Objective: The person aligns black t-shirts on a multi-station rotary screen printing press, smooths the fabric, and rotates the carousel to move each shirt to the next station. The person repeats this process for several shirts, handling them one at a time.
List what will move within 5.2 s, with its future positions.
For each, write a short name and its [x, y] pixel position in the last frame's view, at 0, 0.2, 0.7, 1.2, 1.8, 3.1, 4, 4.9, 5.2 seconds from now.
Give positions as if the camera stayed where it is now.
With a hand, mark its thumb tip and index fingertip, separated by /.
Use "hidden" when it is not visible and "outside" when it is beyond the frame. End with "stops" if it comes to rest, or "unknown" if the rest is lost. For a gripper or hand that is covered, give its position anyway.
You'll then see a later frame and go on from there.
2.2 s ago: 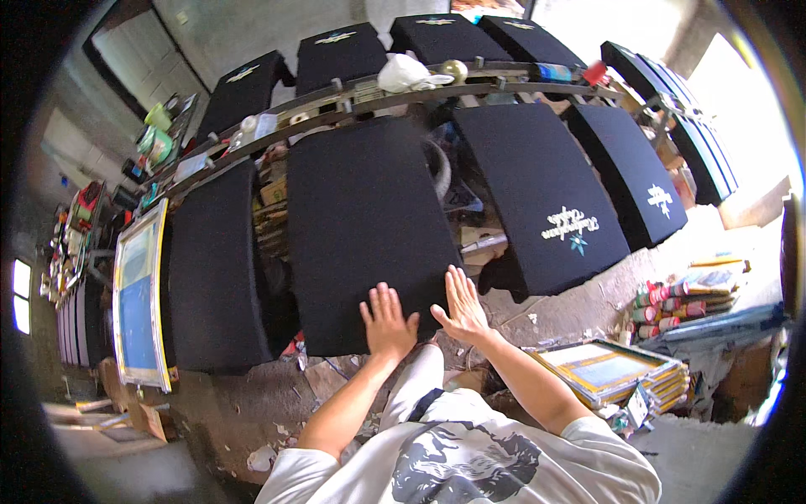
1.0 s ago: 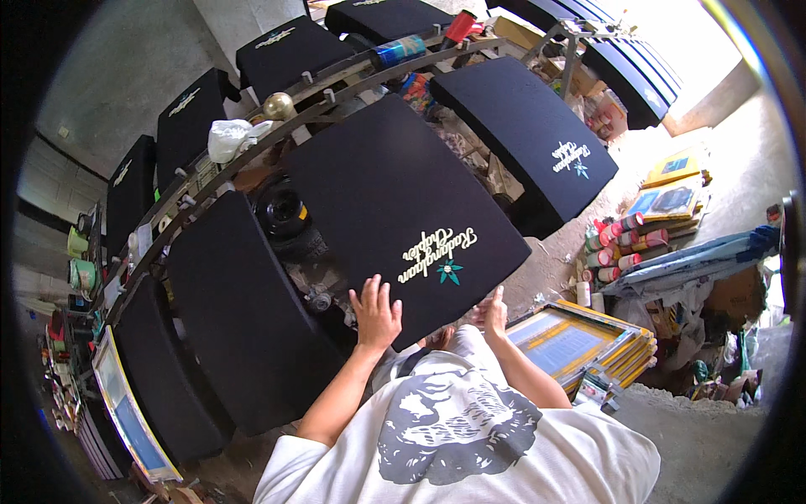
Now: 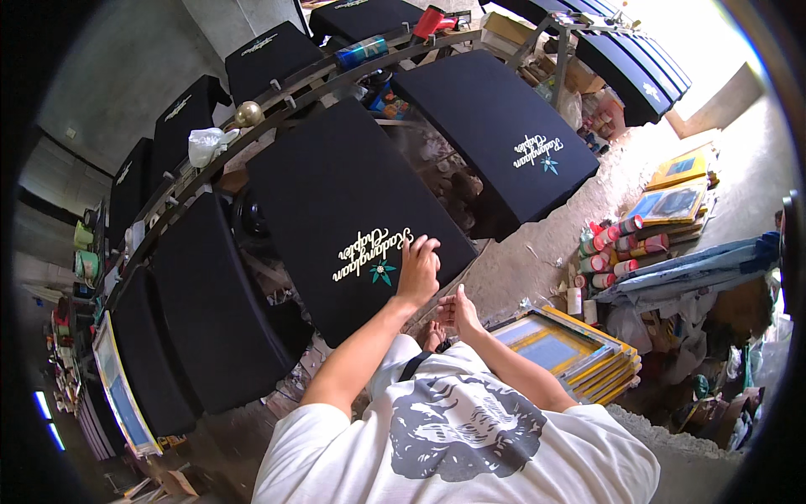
black t-shirt with script and leaf print: [356, 214] [356, 214] [356, 214] [356, 214] [356, 214] [340, 201] [353, 206] [371, 214] [361, 201]
left hand: [432, 267]/[435, 268] [422, 307]/[418, 311] [420, 298]/[415, 304] [418, 278]/[422, 274] [433, 262]/[435, 261] [376, 277]/[376, 239] [304, 213]/[307, 209] [256, 163]/[255, 167] [250, 130]/[247, 138]
right hand: [462, 284]/[440, 302] [454, 283]/[444, 297] [452, 261]/[450, 253] [432, 319]/[449, 321] [442, 299]/[457, 307] [404, 264]/[406, 266] [390, 209]/[380, 207] [343, 111]/[343, 107] [348, 106]/[344, 102]

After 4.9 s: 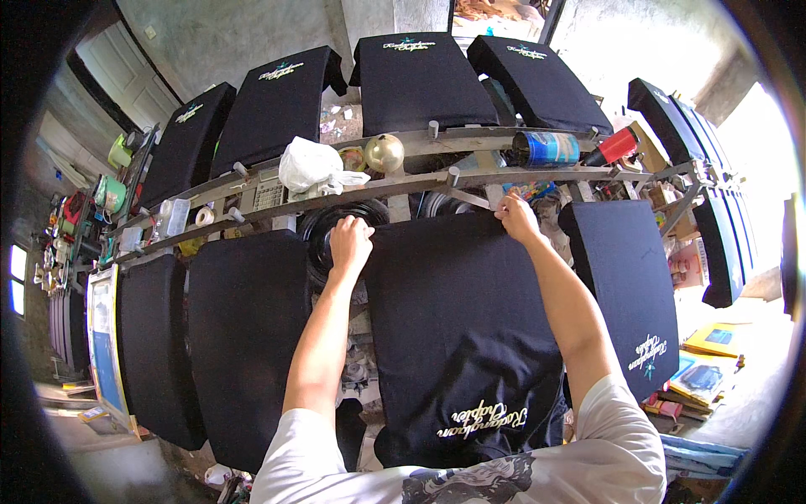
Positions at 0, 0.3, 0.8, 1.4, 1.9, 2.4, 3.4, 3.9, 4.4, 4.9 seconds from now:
black t-shirt with script and leaf print: [463, 328] [471, 328] [457, 330] [459, 328] [459, 334] [457, 335] [475, 434] [488, 462] [495, 389] [465, 341]
left hand: [370, 229]/[365, 232] [411, 239]/[399, 244] [393, 205]/[390, 211] [355, 216]/[348, 213] [373, 424]/[373, 429] [370, 439]/[386, 429] outside outside outside/[326, 488] [375, 454]/[371, 454]
right hand: [498, 215]/[499, 209] [510, 217]/[508, 209] [525, 216]/[536, 211] [509, 199]/[519, 195] [561, 381]/[564, 386] [567, 405]/[555, 402] [588, 462]/[586, 446] [724, 408]/[722, 385] [652, 410]/[644, 403] [588, 412]/[602, 406]

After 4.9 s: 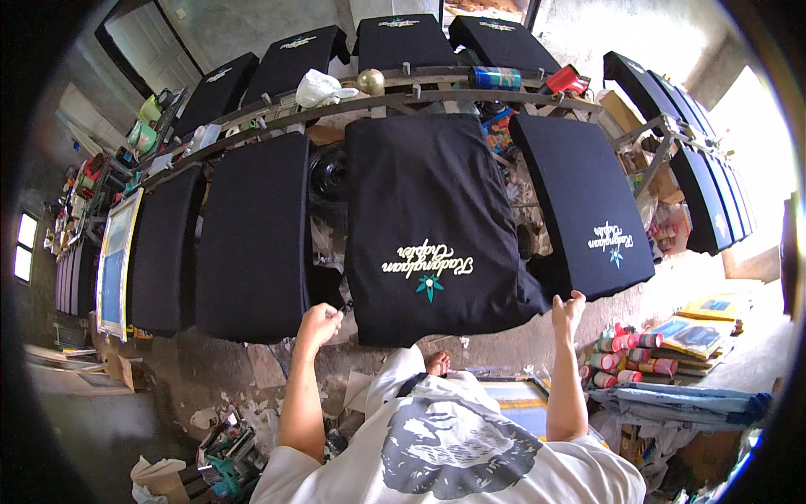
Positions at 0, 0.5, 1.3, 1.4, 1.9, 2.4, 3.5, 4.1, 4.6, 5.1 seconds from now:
black t-shirt with script and leaf print: [431, 227] [424, 221] [408, 185] [411, 203] [466, 219] [452, 466] [419, 442] [445, 327] [430, 258] [422, 209]
left hand: [342, 314]/[339, 318] [345, 175]/[357, 182] [381, 159]/[379, 125] [402, 177]/[409, 147] [161, 119]/[153, 86] [175, 486]/[106, 408] [238, 457]/[222, 450] [361, 315]/[354, 319] [342, 210]/[340, 213] [342, 137]/[341, 141]
right hand: [557, 298]/[571, 293] [468, 239]/[470, 236] [373, 162]/[388, 161] [403, 214]/[432, 197] [733, 193]/[738, 173] [708, 289]/[716, 284] [619, 397]/[620, 361] [537, 296]/[532, 298] [511, 190]/[514, 194] [487, 123]/[492, 122]

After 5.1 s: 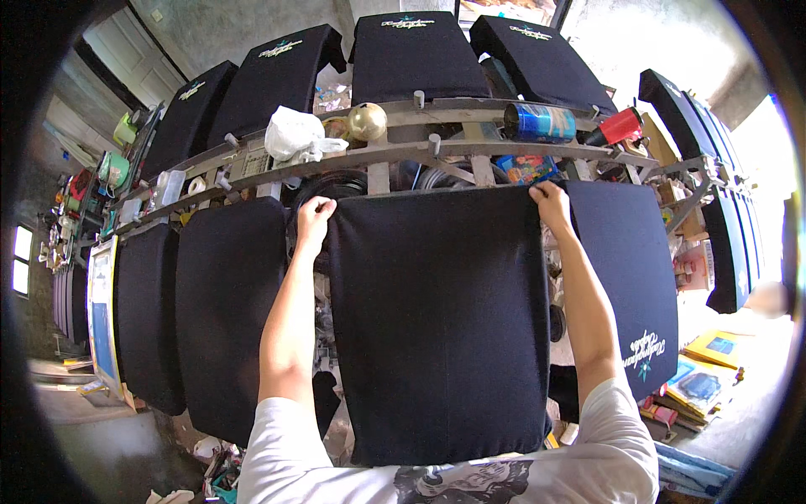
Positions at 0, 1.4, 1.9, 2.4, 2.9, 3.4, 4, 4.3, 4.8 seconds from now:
black t-shirt with script and leaf print: [438, 321] [447, 357] [448, 343] [445, 344] [446, 348] [448, 349] [445, 355] [450, 354] [440, 329]
left hand: [333, 203]/[332, 207] [373, 353]/[373, 348] [356, 423]/[353, 418] [349, 427]/[333, 407] [358, 436]/[340, 415] [357, 440]/[334, 418] [359, 443]/[332, 419] [357, 442]/[329, 418] [379, 437]/[377, 425]
right hand: [530, 190]/[535, 187] [486, 401]/[487, 395] [553, 402]/[558, 398] [546, 402]/[552, 381] [538, 417]/[554, 385] [541, 417]/[560, 384] [541, 420]/[562, 383] [542, 420]/[565, 385] [531, 419]/[549, 388]

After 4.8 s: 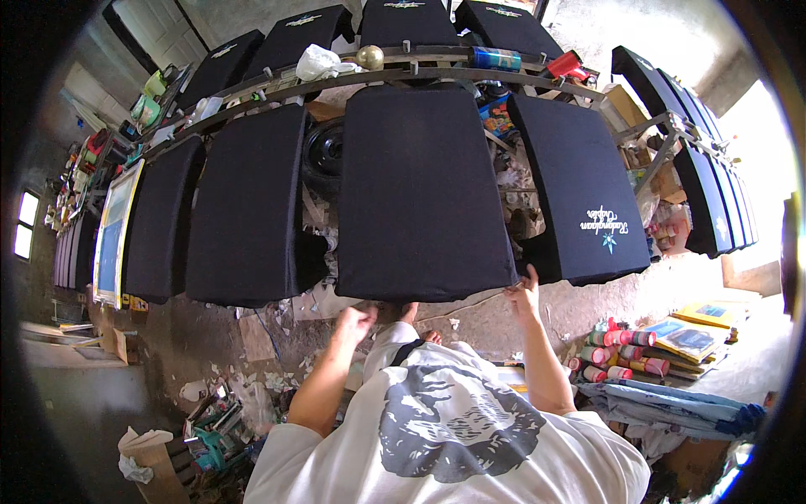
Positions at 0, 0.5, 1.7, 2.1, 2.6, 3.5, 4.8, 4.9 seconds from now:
black t-shirt with script and leaf print: [419, 195] [423, 198] [423, 204] [424, 203] [423, 196] [417, 181] [395, 167] [399, 170]
left hand: [362, 311]/[361, 301] [411, 306]/[419, 308] [417, 306]/[417, 317] [414, 308]/[422, 317] [419, 331]/[418, 332] [342, 202]/[346, 209] [332, 237]/[316, 236] [334, 238]/[318, 234]
right hand: [506, 292]/[521, 266] [451, 308]/[448, 307] [449, 314]/[455, 315] [449, 312]/[456, 313] [451, 307]/[454, 310] [392, 129]/[395, 133] [344, 105]/[336, 106] [348, 107]/[340, 109]

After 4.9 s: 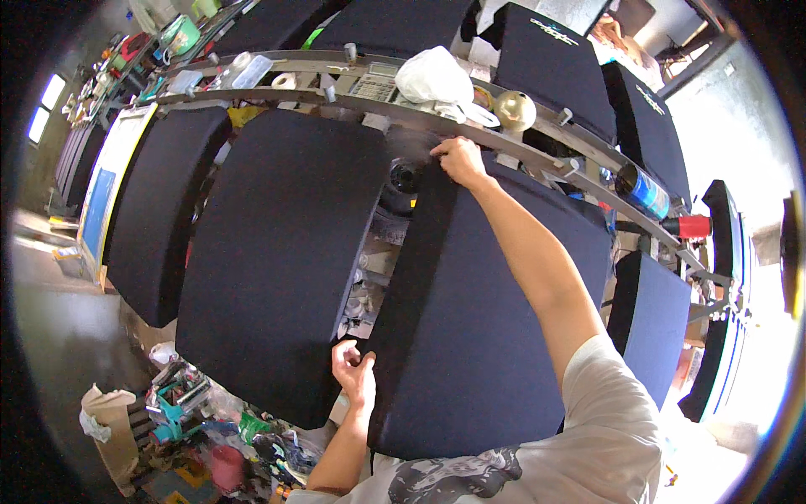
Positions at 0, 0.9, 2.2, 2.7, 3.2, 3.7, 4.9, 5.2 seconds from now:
black t-shirt with script and leaf print: [489, 315] [500, 321] [505, 328] [510, 340] [501, 347] [515, 347] [514, 319] [507, 321]
left hand: [374, 355]/[354, 343] [549, 267]/[557, 253] [551, 230]/[552, 226] [540, 261]/[543, 241] [525, 272]/[528, 271] [541, 253]/[546, 246] [594, 234]/[598, 224] [581, 241]/[579, 235]
right hand: [445, 158]/[432, 155] [569, 378]/[572, 374] [593, 244]/[603, 241] [573, 296]/[574, 292] [558, 261]/[573, 238] [565, 303]/[575, 286] [590, 316]/[586, 313] [550, 387]/[531, 393]

